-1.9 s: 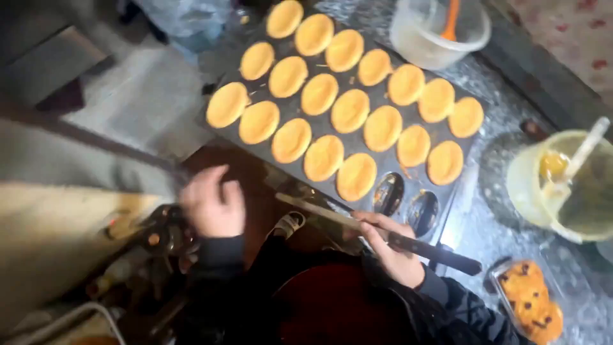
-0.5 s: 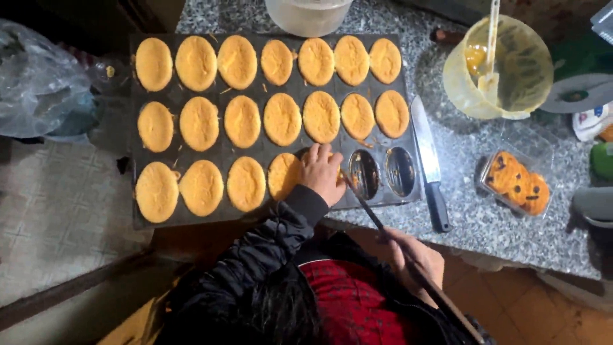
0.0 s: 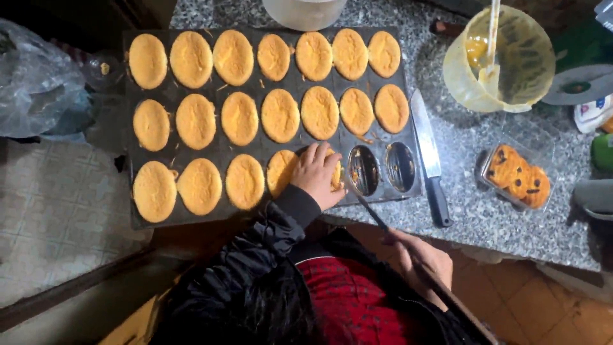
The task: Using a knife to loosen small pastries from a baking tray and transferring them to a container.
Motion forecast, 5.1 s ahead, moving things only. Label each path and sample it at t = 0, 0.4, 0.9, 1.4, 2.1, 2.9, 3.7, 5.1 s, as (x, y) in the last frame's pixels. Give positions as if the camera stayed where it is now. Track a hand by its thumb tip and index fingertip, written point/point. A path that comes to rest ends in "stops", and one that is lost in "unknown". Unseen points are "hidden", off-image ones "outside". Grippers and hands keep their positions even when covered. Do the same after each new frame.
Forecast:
long palette knife with dark handle: (414, 259) (434, 266) (444, 259) (398, 257) (379, 232) (383, 221) (389, 212) (418, 234)
left hand: (344, 189)/(338, 159) (339, 189)/(339, 161) (334, 193)/(338, 160) (308, 218)/(307, 215) (314, 221)/(307, 217) (311, 225)/(302, 224) stops
right hand: (398, 243)/(390, 231) (417, 247)/(408, 236) (426, 236)/(416, 228) (380, 245)/(370, 240) (346, 212)/(338, 203) (343, 203)/(334, 197) (352, 195)/(343, 189) (376, 225)/(367, 214)

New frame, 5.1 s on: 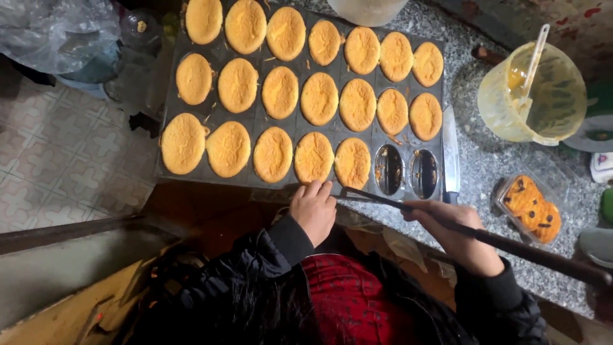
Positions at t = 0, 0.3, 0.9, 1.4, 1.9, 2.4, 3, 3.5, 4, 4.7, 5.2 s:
long palette knife with dark handle: (458, 228) (448, 243) (428, 246) (440, 240) (431, 251) (478, 230) (478, 247) (441, 219) (459, 234) (438, 242) (427, 236)
oval golden pastry: (352, 164) (352, 164) (352, 164) (352, 164) (352, 164) (352, 164) (365, 165) (365, 165) (364, 164) (367, 164) (363, 168)
left hand: (337, 209)/(329, 205) (338, 207)/(330, 203) (339, 205)/(330, 204) (337, 204)/(328, 206) (326, 201)/(325, 207) (349, 193)/(342, 190) (367, 186)/(378, 166) stops
right hand: (415, 213)/(405, 202) (402, 222)/(393, 210) (384, 217)/(373, 207) (393, 209)/(383, 202) (390, 215)/(374, 204) (444, 215)/(429, 212) (438, 214)/(429, 207) (413, 199)/(407, 197) (423, 204)/(413, 199) (417, 210)/(411, 207) (410, 203)/(403, 194)

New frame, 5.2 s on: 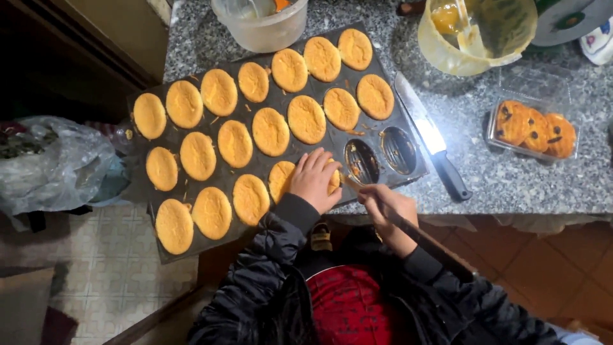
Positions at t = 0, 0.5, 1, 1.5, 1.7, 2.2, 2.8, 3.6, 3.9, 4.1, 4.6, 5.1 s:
long palette knife with dark handle: (397, 220) (402, 218) (410, 212) (408, 197) (419, 184) (430, 179) (409, 210) (400, 221) (408, 227) (413, 230) (412, 229) (429, 208)
left hand: (338, 192)/(339, 168) (339, 192)/(336, 165) (341, 192)/(336, 164) (341, 194)/(331, 163) (338, 199)/(330, 169) (333, 198)/(329, 179) (325, 191)/(318, 180) (317, 189)/(315, 189) (316, 196)/(316, 192) (318, 204)/(319, 190) (325, 209)/(327, 192) (340, 183)/(325, 155)
right hand: (368, 197)/(360, 190) (370, 194)/(359, 185) (376, 185)/(364, 177) (379, 180)/(369, 173) (378, 175)/(370, 176) (388, 178)/(374, 179) (389, 204)/(374, 199) (388, 213)/(377, 211) (381, 208)/(370, 204) (384, 209)/(375, 202) (378, 214)/(368, 209) (388, 190)/(383, 176)

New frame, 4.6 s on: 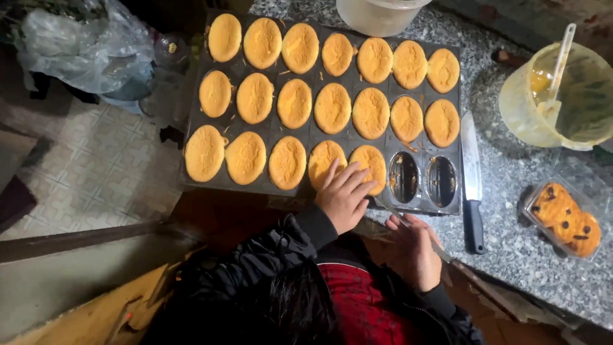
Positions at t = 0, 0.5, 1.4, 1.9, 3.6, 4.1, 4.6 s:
long palette knife with dark handle: (441, 252) (482, 238) (473, 137) (441, 81) hidden hidden (439, 145)
oval golden pastry: (368, 170) (375, 167) (366, 166) (365, 164) outside outside hidden
left hand: (365, 198)/(375, 184) (384, 181)/(383, 149) (378, 187)/(374, 164) (373, 181)/(377, 163) outside outside outside
right hand: (414, 225)/(403, 216) (448, 205)/(448, 192) (427, 143)/(419, 136) (410, 111)/(403, 120) unknown

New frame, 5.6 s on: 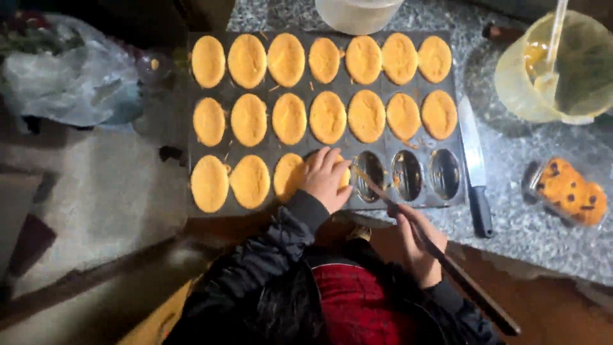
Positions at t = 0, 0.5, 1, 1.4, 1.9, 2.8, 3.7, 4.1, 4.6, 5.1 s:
long palette knife with dark handle: (426, 244) (405, 261) (408, 260) (449, 263) (426, 258) (379, 244) (379, 251) (384, 221) (384, 198) (388, 184)
left hand: (351, 185)/(348, 162) (341, 182)/(342, 169) (340, 185)/(344, 167) (329, 204)/(331, 177) (318, 201)/(317, 179) (307, 216)/(311, 204) (306, 218)/(309, 206) (303, 223)/(307, 208) stops
right hand: (400, 217)/(397, 205) (377, 226)/(374, 217) (383, 227)/(377, 217) (392, 239)/(380, 228) (371, 236)/(360, 226) (341, 225)/(337, 220) (341, 230)/(331, 222) (340, 208)/(331, 202) (340, 193)/(333, 187) (347, 179)/(341, 175)

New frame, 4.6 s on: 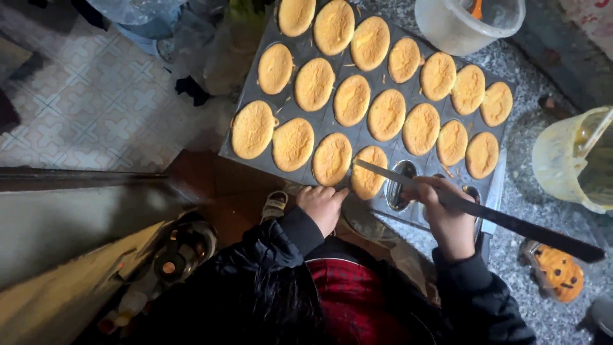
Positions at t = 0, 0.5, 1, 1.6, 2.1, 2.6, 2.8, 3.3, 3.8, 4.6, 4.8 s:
long palette knife with dark handle: (465, 205) (470, 194) (457, 239) (450, 261) (473, 262) (484, 247) (467, 233) (462, 234) (481, 214) (508, 220) (502, 233)
left hand: (338, 205)/(346, 191) (339, 205)/(347, 192) (341, 206)/(346, 194) (343, 205)/(347, 193) (375, 198)/(384, 182) (380, 195)/(385, 179) (379, 194)/(384, 178) (381, 194)/(386, 176) (378, 193)/(373, 181) (380, 192)/(378, 178) (371, 197)/(374, 184)
right hand: (417, 186)/(408, 178) (428, 176)/(420, 169) (411, 196)/(404, 194) (416, 208)/(405, 200) (435, 212)/(428, 201) (450, 206)/(439, 199) (443, 199)/(434, 192) (437, 195)/(427, 189) (438, 189)/(427, 182) (449, 201)/(433, 195) (447, 213)/(435, 210)

